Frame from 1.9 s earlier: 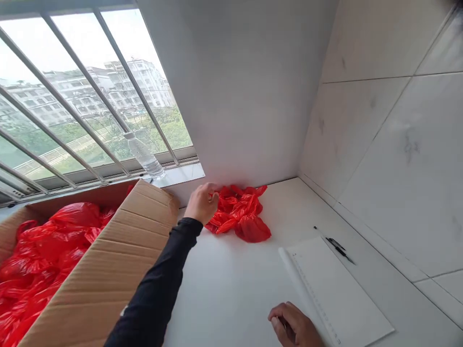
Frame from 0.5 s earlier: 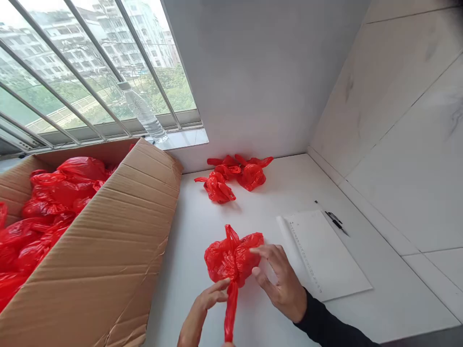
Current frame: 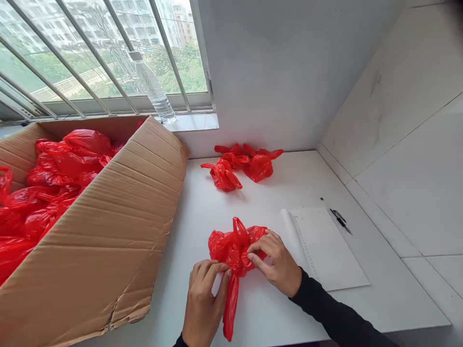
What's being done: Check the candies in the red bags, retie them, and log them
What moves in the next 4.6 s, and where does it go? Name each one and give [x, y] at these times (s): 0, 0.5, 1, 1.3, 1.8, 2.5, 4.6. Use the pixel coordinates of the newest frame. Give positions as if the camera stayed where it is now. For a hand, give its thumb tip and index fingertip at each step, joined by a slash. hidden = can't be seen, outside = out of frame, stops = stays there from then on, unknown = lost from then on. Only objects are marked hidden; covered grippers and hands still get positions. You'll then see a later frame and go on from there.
red plastic bag of candies: [235, 251] [242, 252] [248, 268] [247, 263] [247, 265] [242, 274] [235, 279]
left hand: [227, 274]/[230, 269] [219, 275]/[220, 273] [234, 291]/[241, 276] [203, 281]/[206, 264] [207, 291]/[208, 281] [202, 289]/[192, 263] [178, 285]/[191, 302]
right hand: [253, 254]/[251, 257] [271, 248]/[271, 253] [269, 273]/[263, 257] [284, 252]/[283, 254] [285, 254]/[287, 264] [265, 325]/[252, 335] unknown

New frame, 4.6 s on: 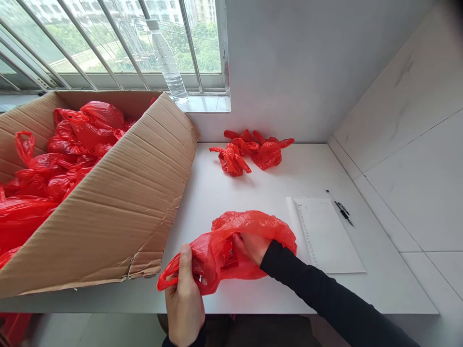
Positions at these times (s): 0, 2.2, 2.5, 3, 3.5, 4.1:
red plastic bag of candies: [239, 249] [241, 246] [242, 246] [243, 241] [244, 237] [249, 238]
left hand: [187, 247]/[197, 264] [190, 245]/[202, 246] [202, 239]/[209, 235] [193, 236]/[203, 235] [192, 231]/[204, 230] [201, 231]/[209, 231]

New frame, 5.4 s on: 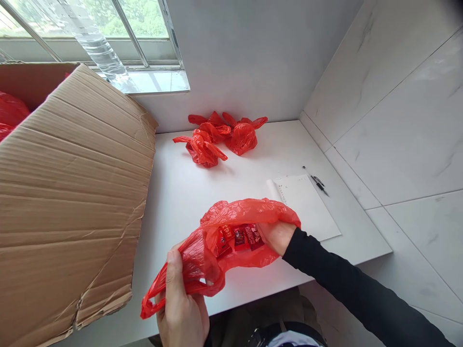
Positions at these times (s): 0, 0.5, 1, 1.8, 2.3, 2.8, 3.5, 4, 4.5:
red plastic bag of candies: [235, 239] [235, 237] [234, 238] [236, 236] [243, 242] [243, 239] [260, 282] [232, 261] [239, 266]
left hand: [172, 250]/[187, 249] [175, 249]/[188, 250] [174, 251]/[190, 251] [179, 255]/[192, 257] [210, 280]/[222, 275] [195, 288]/[213, 265] [281, 252]/[256, 297] [249, 245]/[244, 257] [217, 254]/[240, 234]

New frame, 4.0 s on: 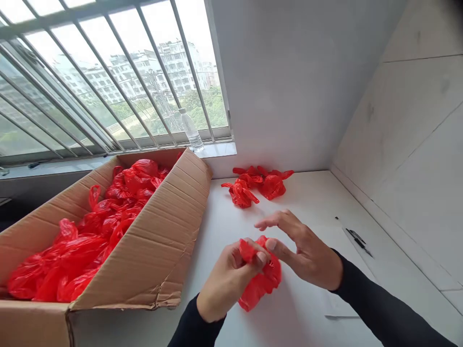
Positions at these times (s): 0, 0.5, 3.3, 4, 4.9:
red plastic bag of candies: [259, 273] [261, 291] [166, 167] stops
red plastic bag of candies: [242, 195] [242, 195] [244, 188] [259, 251] [256, 254]
left hand: [269, 257]/[265, 265] [249, 269]/[266, 255] [245, 184]/[239, 183] [229, 257]/[228, 254] [227, 269]/[221, 268]
right hand: [266, 245]/[256, 236] [250, 259]/[252, 266] [286, 257]/[277, 258] [281, 251]/[274, 247] [267, 274]/[254, 261]

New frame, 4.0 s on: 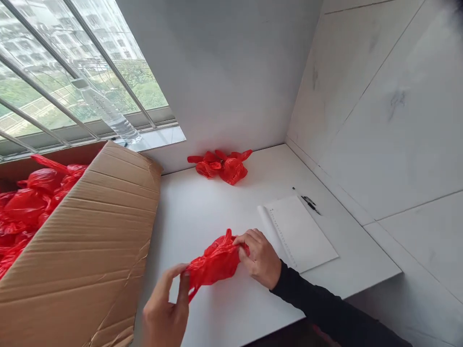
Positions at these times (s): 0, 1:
red plastic bag of candies: [217, 260] [212, 268]
left hand: [186, 276]/[186, 270] [179, 299]/[175, 296]
right hand: [245, 247]/[237, 246] [227, 286]/[209, 279]

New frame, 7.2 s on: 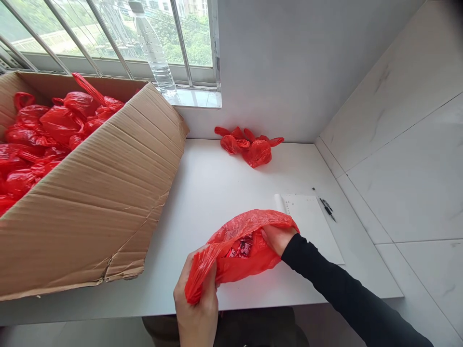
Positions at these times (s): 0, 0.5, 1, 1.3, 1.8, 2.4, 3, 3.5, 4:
red plastic bag of candies: [241, 249] [242, 248] [248, 252] [250, 256] [248, 257] [254, 263] [248, 261] [253, 254] [244, 267]
left hand: [215, 260]/[215, 258] [218, 260]/[212, 247] [215, 283]/[220, 251] [216, 273]/[219, 271] [193, 255]/[195, 251] [167, 255]/[176, 250] [189, 252]/[202, 260] [255, 277]/[231, 228] [232, 239]/[250, 239]

